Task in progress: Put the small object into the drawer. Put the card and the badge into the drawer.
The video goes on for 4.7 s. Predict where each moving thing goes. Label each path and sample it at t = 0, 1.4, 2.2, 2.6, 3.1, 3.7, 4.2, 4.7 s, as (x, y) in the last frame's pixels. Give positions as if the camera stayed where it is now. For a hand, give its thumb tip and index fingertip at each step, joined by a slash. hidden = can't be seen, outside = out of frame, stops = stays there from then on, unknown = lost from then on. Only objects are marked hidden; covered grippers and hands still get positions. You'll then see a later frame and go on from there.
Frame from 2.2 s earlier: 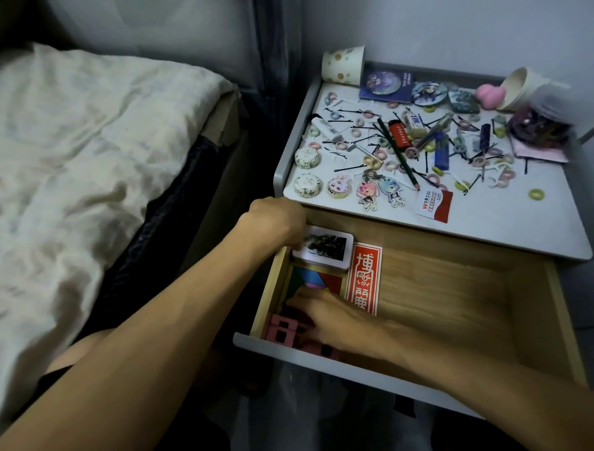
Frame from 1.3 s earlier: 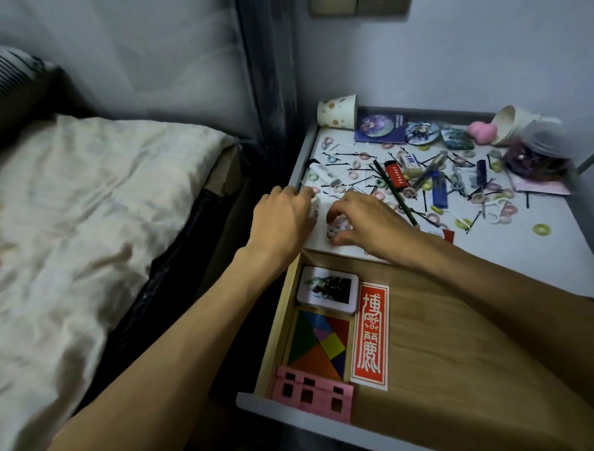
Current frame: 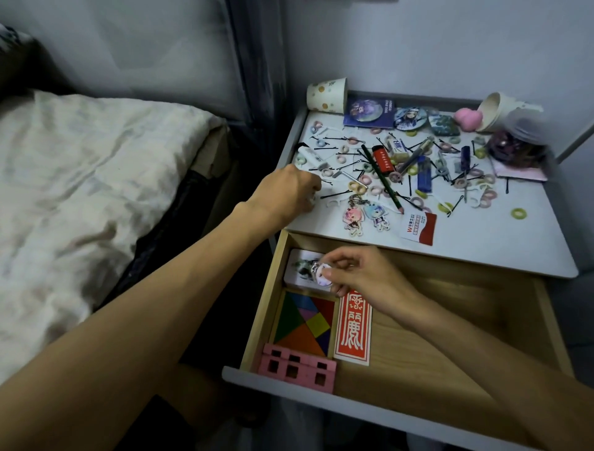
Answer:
round badge with pink cartoon face: (322, 273) (274, 363) stops
round white patterned badge: hidden (320, 246) (314, 361) (308, 369) (308, 371) (315, 371) stops
left hand: (306, 200)/(314, 183) (322, 258)/(331, 215) (278, 264)/(278, 258) (281, 263)/(279, 270) (288, 265)/(286, 267) (350, 200)/(347, 190) (384, 107)/(360, 100) (378, 114)/(346, 100)
right hand: (324, 272)/(318, 265) (334, 269)/(327, 274) (310, 375)/(299, 350) (305, 373)/(293, 351) (305, 360)/(293, 343) (406, 209)/(394, 206) (458, 115)/(449, 105) (438, 136)/(441, 109)

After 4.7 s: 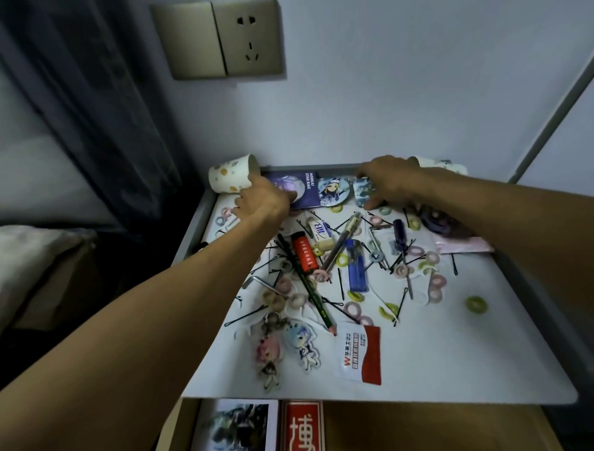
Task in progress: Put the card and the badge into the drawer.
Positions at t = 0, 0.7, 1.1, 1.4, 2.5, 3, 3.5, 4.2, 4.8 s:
purple card with round badge: (294, 189) (300, 203) outside outside (267, 433) outside outside (80, 392) (88, 384)
blue-green square badge: (366, 192) (360, 206) (334, 439) (318, 424) (263, 406) (278, 430) (248, 438) (212, 435) (206, 427)
red and white packet: (359, 352) (359, 352) hidden hidden (369, 355) (343, 427) (296, 443) (239, 424) (232, 420)
left hand: (293, 191)/(256, 179) (294, 210)/(302, 195) (330, 426)/(331, 449) (334, 424)/(334, 433) (262, 401)/(252, 427) (281, 428)/outside outside/(268, 442) (80, 389)/(79, 372) (91, 376)/(87, 368)
right hand: (364, 208)/(361, 177) (352, 206)/(346, 184) (330, 450)/(323, 390) (329, 410)/(314, 373) (362, 388)/(367, 332) outside/(335, 410) outside/(282, 431) (234, 436)/(234, 430) (231, 430)/(241, 416)

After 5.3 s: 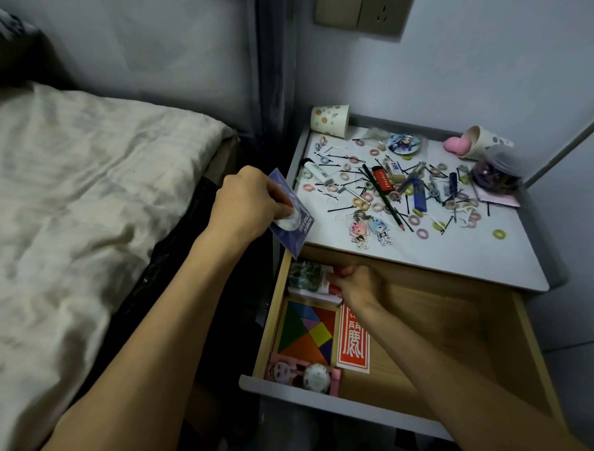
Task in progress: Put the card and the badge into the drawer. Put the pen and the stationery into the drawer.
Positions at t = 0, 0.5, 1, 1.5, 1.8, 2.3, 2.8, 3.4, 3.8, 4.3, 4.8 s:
purple card with round badge: (290, 215) (313, 216) (339, 309) (308, 325) (306, 329) stops
green pencil: (382, 196) (382, 196) (382, 196) (382, 196) (382, 196) (382, 196) (382, 196) (385, 213) (384, 192) (382, 190) (388, 189)
black pen with clear cap: (410, 179) (410, 179) (410, 179) (410, 179) (410, 179) (410, 179) (410, 179) (403, 192) (406, 189) (405, 189) (404, 215)
left hand: (291, 209)/(290, 202) (315, 220)/(305, 185) (297, 244)/(290, 241) (307, 253)/(302, 253) (307, 252)/(302, 255) (308, 253)/(301, 254) (360, 211)/(355, 206) (387, 193)/(379, 185) (388, 174)/(388, 174) (389, 164)/(405, 181) (392, 172)/(404, 186)
right hand: (326, 276)/(335, 277) (344, 258)/(336, 263) (365, 304)/(363, 316) (334, 325)/(331, 330) (330, 325)/(332, 331) (328, 325)/(336, 327) (406, 244)/(405, 248) (401, 175)/(406, 177) (405, 173)/(415, 175) (408, 198)/(407, 189) (465, 178)/(468, 180)

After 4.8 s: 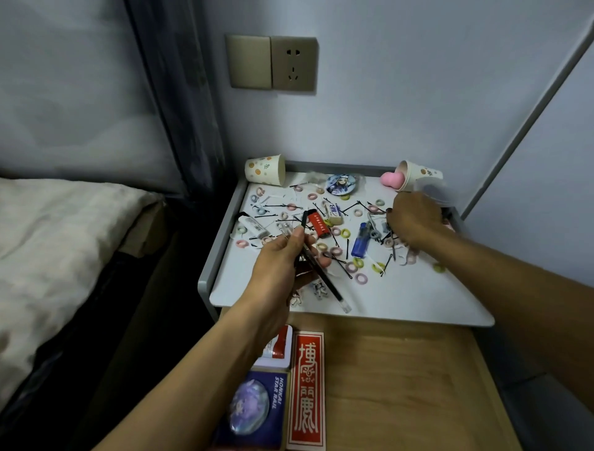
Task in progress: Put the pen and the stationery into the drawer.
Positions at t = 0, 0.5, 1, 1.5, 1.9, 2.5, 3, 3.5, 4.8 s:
green pencil: (303, 244) (300, 254) (318, 265) (338, 278) (382, 280) (344, 331) (319, 348) (319, 401) (291, 394)
black pen with clear cap: (319, 271) (320, 273) (325, 320) (319, 352) (331, 349) (290, 347) (267, 342) (239, 324) (246, 326)
screwdriver with dark blue handle: (391, 221) (383, 199) (349, 282) (339, 318) (341, 322) (300, 308) (288, 308) (249, 305) (255, 296)
left hand: (301, 228)/(317, 239) (305, 230)/(318, 238) (343, 251)/(353, 270) (352, 294)/(353, 309) (347, 294)/(360, 298) (322, 291)/(312, 309) (311, 299)/(297, 315) (244, 261)/(255, 270) (247, 266)/(265, 277)
right hand: (396, 214)/(401, 215) (381, 193)/(388, 194) (340, 274)/(343, 277) (350, 282)/(333, 288) (407, 261)/(390, 267) (337, 334)/(318, 321) (313, 361)/(316, 363) (311, 400)/(313, 402) (295, 358)/(295, 371)

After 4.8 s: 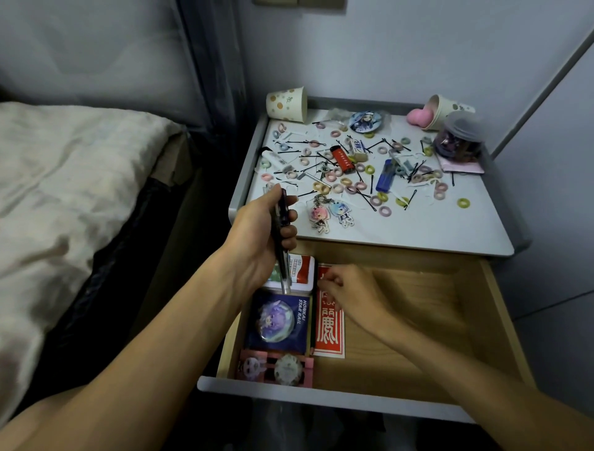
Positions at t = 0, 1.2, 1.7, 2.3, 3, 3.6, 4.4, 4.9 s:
black pen with clear cap: (280, 244) (331, 291) (316, 303) stops
screwdriver with dark blue handle: (285, 221) (282, 231) (268, 207) (289, 213) (340, 293) (326, 280) stops
white lighter: (275, 160) (275, 160) (275, 160) (275, 160) (275, 160) (275, 160) (275, 160) (276, 144)
left hand: (280, 188)/(297, 200) (300, 202)/(303, 211) (266, 197)/(276, 196) (295, 207)/(296, 212) (295, 270)/(273, 255) (289, 261)/(277, 248) (308, 197)/(308, 200) (283, 151)/(272, 142)
right hand: (320, 281)/(321, 291) (330, 301)/(333, 308) (317, 298)/(321, 301) (322, 270)/(321, 284) (338, 294)/(338, 296) (328, 279)/(329, 270) (360, 232)/(352, 231) (341, 153)/(347, 149)

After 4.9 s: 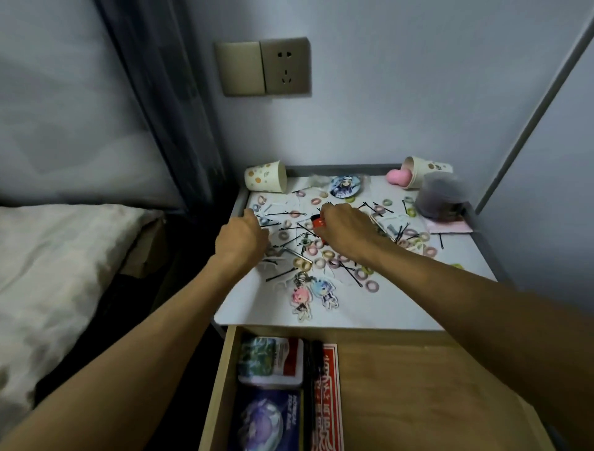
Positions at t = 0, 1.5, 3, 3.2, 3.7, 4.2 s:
blue lighter: hidden (353, 313) (340, 320) (355, 349) (334, 367) (331, 368)
red lighter: (319, 224) (378, 313) (325, 329) (299, 324) (286, 324) (289, 324)
white lighter: (254, 219) (312, 284) (299, 299) (264, 289) (247, 286) (249, 288)
left hand: (260, 228)/(249, 219) (340, 280)/(344, 288) (320, 296)/(329, 304) (287, 305)/(298, 291) (268, 300)/(268, 291) (275, 298)/(274, 298)
right hand: (319, 225)/(325, 219) (349, 300)/(357, 326) (340, 328)/(340, 332) (352, 366)/(351, 368) (330, 371)/(337, 377) (330, 364)/(335, 364)

